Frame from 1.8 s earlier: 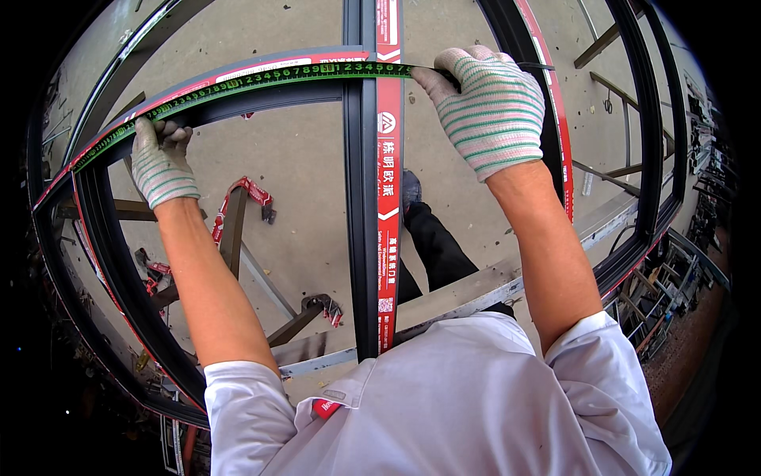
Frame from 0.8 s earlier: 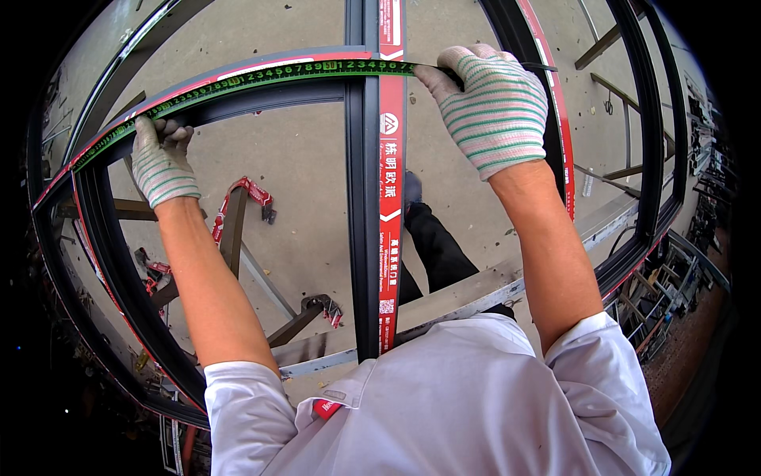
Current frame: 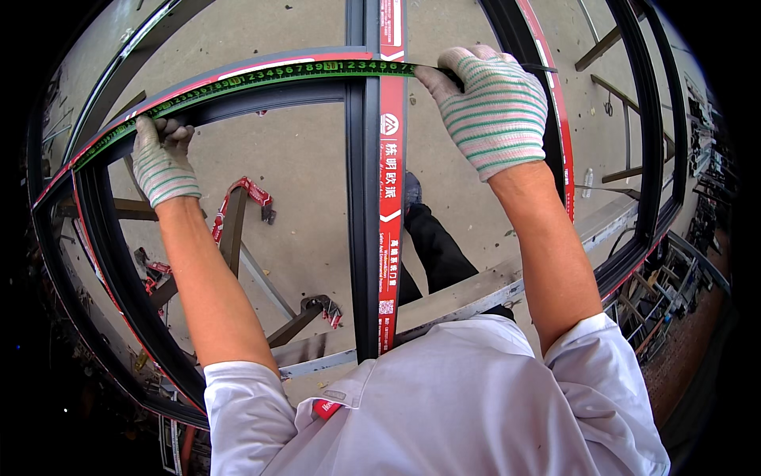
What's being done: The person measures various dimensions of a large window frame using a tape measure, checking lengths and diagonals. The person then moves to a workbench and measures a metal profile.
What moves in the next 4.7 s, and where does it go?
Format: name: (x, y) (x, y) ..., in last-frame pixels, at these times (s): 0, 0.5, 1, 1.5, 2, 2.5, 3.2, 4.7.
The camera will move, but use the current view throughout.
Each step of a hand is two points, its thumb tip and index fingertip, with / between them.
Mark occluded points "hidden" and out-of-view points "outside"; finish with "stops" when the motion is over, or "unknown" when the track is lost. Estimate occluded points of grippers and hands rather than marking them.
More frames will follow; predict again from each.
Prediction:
green and black tape measure: (297, 70) (225, 87) (220, 87) (264, 76) (283, 73) (278, 69) (264, 65) (297, 349)
left hand: (141, 119)/(161, 122) (153, 109)/(176, 111) (155, 107)/(180, 111) (146, 114)/(165, 119) (143, 116)/(164, 120) (145, 116)/(165, 119) (202, 200)/(214, 204) (338, 419)/(322, 423)
right hand: (422, 75)/(450, 71) (441, 75)/(461, 67) (444, 74)/(462, 68) (427, 75)/(453, 73) (422, 74)/(451, 72) (423, 70)/(448, 67) (423, 64)/(450, 59) (451, 329)/(463, 310)

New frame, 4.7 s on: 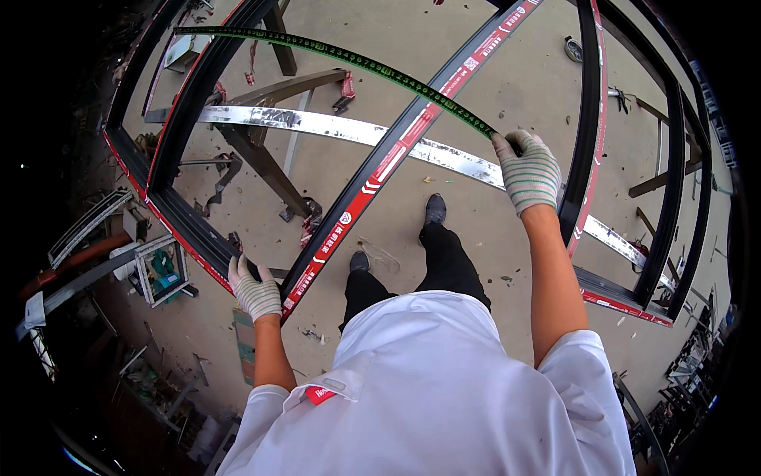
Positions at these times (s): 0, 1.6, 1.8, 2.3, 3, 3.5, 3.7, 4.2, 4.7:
green and black tape measure: (366, 64) (237, 259) (233, 260) (237, 266) (252, 275) (255, 278) (256, 279) (256, 279) (248, 270)
left hand: (259, 268)/(240, 257) (217, 246)/(203, 230) (215, 243)/(205, 230) (214, 243)/(215, 232) stops
right hand: (494, 137)/(504, 144) (329, 321)/(339, 324) (319, 324)/(328, 328) (314, 323)/(324, 329) (309, 322)/(321, 326) stops

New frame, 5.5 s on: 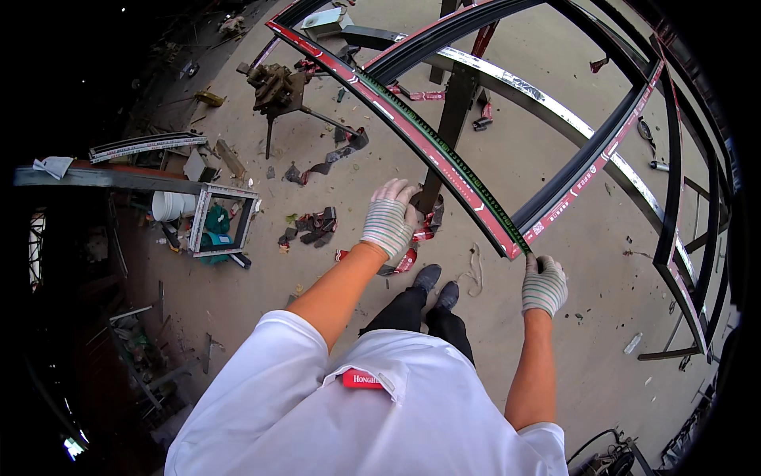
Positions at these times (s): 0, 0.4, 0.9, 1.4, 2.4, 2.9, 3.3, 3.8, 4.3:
green and black tape measure: (454, 158) (462, 150) (294, 158) (262, 133) (192, 71) (215, 47) (235, 32) outside outside
left hand: (407, 210)/(410, 192) (331, 334)/(328, 334) (288, 277)/(292, 278) (241, 243)/(246, 244) (191, 146)/(194, 150) (178, 96)/(180, 99) (185, 102)/(186, 105) (213, 37)/(215, 41) outside
right hand: (530, 257)/(538, 265) (542, 261)/(549, 270) (398, 207)/(413, 209) (313, 167)/(326, 172) (214, 72)/(223, 74) (216, 64)/(221, 69) (233, 48)/(238, 53) (259, 6)/(262, 11) outside

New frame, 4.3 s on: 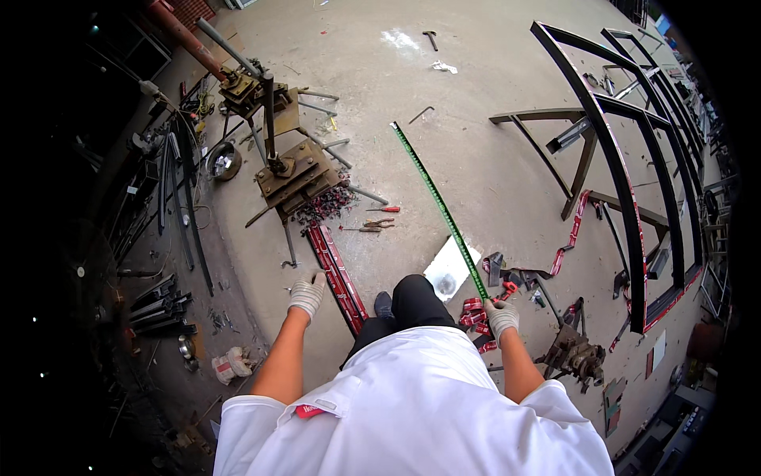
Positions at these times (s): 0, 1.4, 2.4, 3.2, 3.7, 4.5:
green and black tape measure: (446, 214) outside outside (215, 9) (191, 26) (162, 44)
left hand: (324, 275)/(324, 276) outside outside (217, 4)/(222, 5) (193, 20)/(196, 21) (162, 42)/(164, 42)
right hand: (488, 303)/(491, 309) outside/(409, 5) outside outside (211, 6)/(213, 4) (170, 32)/(171, 31)

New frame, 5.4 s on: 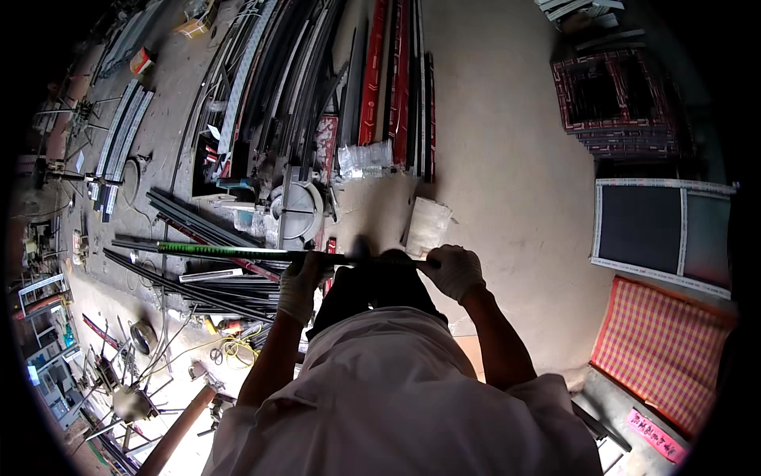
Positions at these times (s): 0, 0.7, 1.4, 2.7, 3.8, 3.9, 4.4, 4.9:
green and black tape measure: (285, 255) (302, 217) (310, 239) (301, 256) (293, 253) (294, 254) (294, 254) (297, 248)
left hand: (319, 255)/(326, 261) (295, 230)/(302, 227) (305, 250)/(310, 246) (300, 249)/(305, 243) (303, 236)/(306, 234) stops
right hand: (420, 266)/(434, 269) (347, 159)/(354, 152) (324, 195)/(327, 189) (316, 192)/(315, 182) (308, 193)/(309, 184) stops

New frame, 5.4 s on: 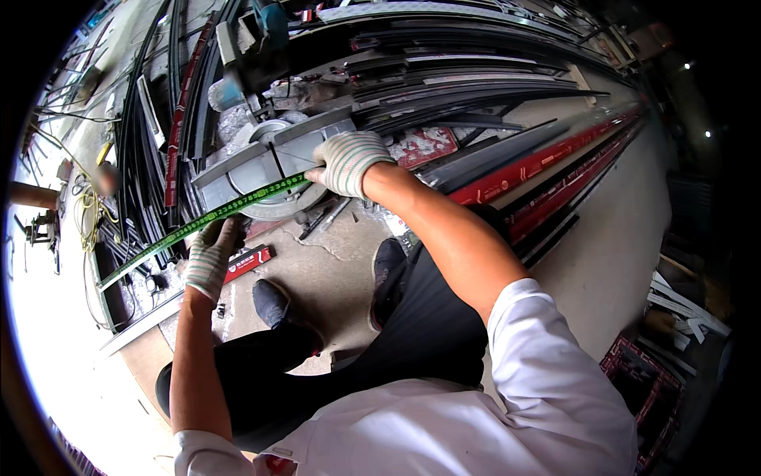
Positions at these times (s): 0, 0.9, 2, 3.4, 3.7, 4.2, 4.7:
green and black tape measure: (226, 211) (214, 214) (200, 220) (241, 211) stops
left hand: (233, 220)/(241, 219) (252, 225)/(252, 221) (238, 209)/(240, 207) (228, 217)/(223, 208) (229, 219)/(225, 210) stops

